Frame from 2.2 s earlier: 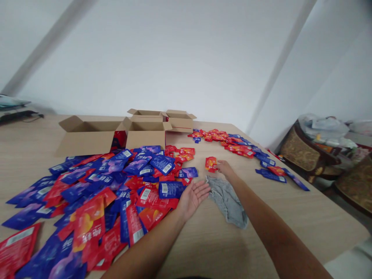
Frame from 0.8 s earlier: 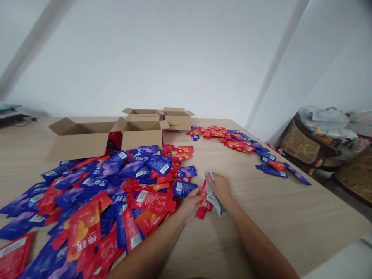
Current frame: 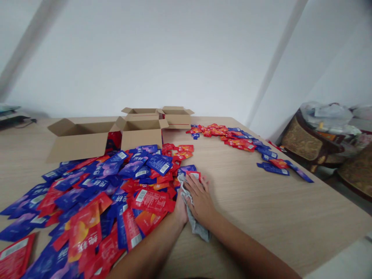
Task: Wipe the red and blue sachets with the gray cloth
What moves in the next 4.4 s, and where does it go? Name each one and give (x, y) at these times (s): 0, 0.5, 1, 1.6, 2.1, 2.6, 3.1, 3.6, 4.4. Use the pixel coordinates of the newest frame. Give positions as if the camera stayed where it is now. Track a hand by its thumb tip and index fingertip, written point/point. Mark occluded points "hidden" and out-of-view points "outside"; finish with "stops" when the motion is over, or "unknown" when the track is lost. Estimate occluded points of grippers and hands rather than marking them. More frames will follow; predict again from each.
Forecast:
gray cloth: (194, 209) (210, 200) (226, 179) (226, 179) (226, 179) (226, 179) (223, 185) (196, 199) (207, 193)
red sachet: (193, 177) (201, 205) (194, 188) (157, 185) stops
red sachet: hidden hidden hidden hidden (228, 142) (224, 145) (197, 185) (199, 192) (203, 204)
left hand: (187, 183)/(196, 178) (202, 189)/(207, 191) (192, 179)/(202, 179) (190, 180)/(205, 181) (191, 180)/(206, 182) (194, 182)/(206, 182) (187, 179)/(198, 176) (190, 180)/(200, 179) (201, 187)/(209, 187)
right hand: (185, 197)/(182, 184) (203, 177)/(204, 178) (202, 181)/(200, 183) (190, 149)/(185, 145) (234, 145)/(234, 138) (228, 145)/(227, 146) (220, 181)/(217, 173) (196, 189)/(189, 177) (205, 176)/(206, 172)

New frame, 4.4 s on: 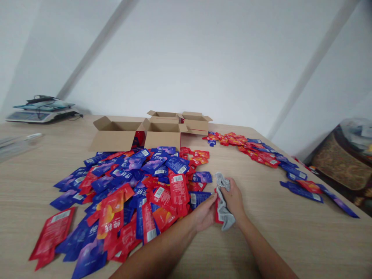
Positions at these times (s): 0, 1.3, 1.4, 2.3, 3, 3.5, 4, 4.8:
gray cloth: (224, 201) (201, 208) (204, 203) (241, 197) stops
red sachet: (218, 212) hidden hidden (212, 192) (218, 182) stops
red sachet: hidden hidden hidden hidden hidden (261, 157) (261, 164) (216, 201)
right hand: (221, 184)/(223, 180) (204, 210)/(196, 190) (209, 200)/(201, 185) (214, 186)/(212, 189) (247, 161)/(246, 156) (263, 164)/(266, 161) (263, 163)/(260, 170) (247, 193)/(244, 190)

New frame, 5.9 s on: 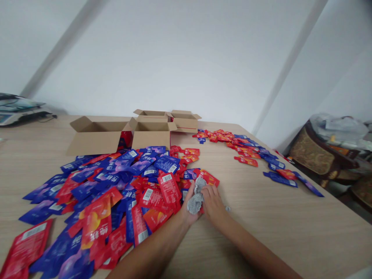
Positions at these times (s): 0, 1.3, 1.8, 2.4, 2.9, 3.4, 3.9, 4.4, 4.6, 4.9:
gray cloth: (197, 198) (199, 226) (223, 199) (222, 191) (222, 191) (222, 191) (222, 191) (222, 201) (227, 204) (197, 192)
red sachet: hidden (196, 195) (204, 219) (209, 199) (187, 186) stops
red sachet: (246, 161) (246, 161) (246, 161) (246, 161) (246, 161) (246, 159) (237, 164) (207, 196) (207, 195) hidden
left hand: (195, 183)/(204, 185) (195, 180)/(206, 182) (194, 182)/(206, 182) (193, 180)/(204, 182) (194, 181)/(203, 183) (202, 185)/(209, 183) (209, 191)/(211, 182) (204, 187)/(210, 184) (202, 185)/(209, 182) (196, 185)/(204, 186)
right hand: (205, 199)/(199, 194) (202, 225)/(193, 224) (217, 204)/(211, 193) (208, 200)/(205, 186) (202, 171)/(201, 166) (241, 163)/(241, 157) (244, 167)/(243, 169) (218, 197)/(211, 183) (228, 193)/(219, 184) (203, 200)/(196, 188)

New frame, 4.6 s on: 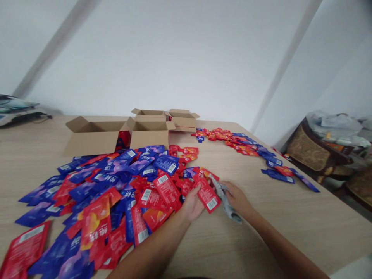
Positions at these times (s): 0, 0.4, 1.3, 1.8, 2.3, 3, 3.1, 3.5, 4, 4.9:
gray cloth: (226, 201) (197, 191) (202, 198) (210, 180) (234, 194) (234, 194) (234, 194) (234, 194) (234, 194) (233, 190)
red sachet: (206, 194) hidden hidden (200, 206) (202, 194) (155, 149) stops
blue sachet: (278, 175) (278, 175) (278, 175) (278, 175) (278, 175) (278, 175) (277, 174) (251, 164) (232, 161) (207, 239)
right hand: (227, 191)/(218, 182) (203, 198)/(195, 187) (204, 198)/(200, 192) (214, 184)/(210, 179) (205, 192)/(202, 193) (258, 165)/(263, 162) (263, 171)/(271, 172) (245, 167)/(247, 163) (240, 167)/(241, 168) (226, 191)/(223, 183)

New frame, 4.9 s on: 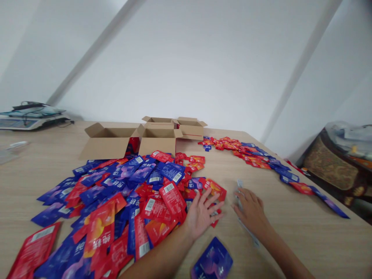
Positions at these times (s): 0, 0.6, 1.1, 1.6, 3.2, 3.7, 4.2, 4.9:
gray cloth: (242, 205) (249, 205) (246, 211) (211, 220) (222, 201) (227, 200) stops
blue sachet: (213, 260) (229, 230) (214, 206) (203, 187) (204, 220) (206, 189) (173, 179) (173, 179)
left hand: (200, 192)/(211, 189) (200, 191)/(212, 190) (200, 192)/(217, 194) (201, 192)/(213, 192) (203, 194)/(215, 193) (197, 191)/(209, 190) (199, 191)/(213, 193) (201, 191)/(213, 193)
right hand: (234, 206)/(231, 196) (235, 238)/(227, 227) (236, 198)/(235, 187) (211, 209)/(203, 197) (224, 188)/(223, 184) (207, 190)/(205, 194) (246, 165)/(247, 160) (241, 172)/(245, 167)

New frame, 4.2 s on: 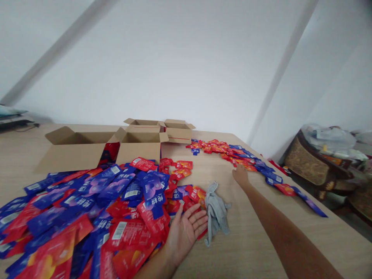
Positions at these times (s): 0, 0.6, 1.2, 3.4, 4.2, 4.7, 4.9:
gray cloth: (216, 212) (216, 212) (216, 212) (189, 212) (215, 217) stops
red sachet: hidden (241, 174) (239, 196) (177, 244) (178, 246) (142, 208) (142, 208)
red sachet: hidden (230, 168) (224, 181) (224, 181) (224, 181) (224, 181) (217, 178)
right hand: (234, 170)/(235, 164) (229, 177)/(233, 172) (242, 190)/(241, 191) (194, 228)/(185, 210) (185, 239)/(180, 215) (203, 172)/(202, 163) (220, 179)/(218, 173)

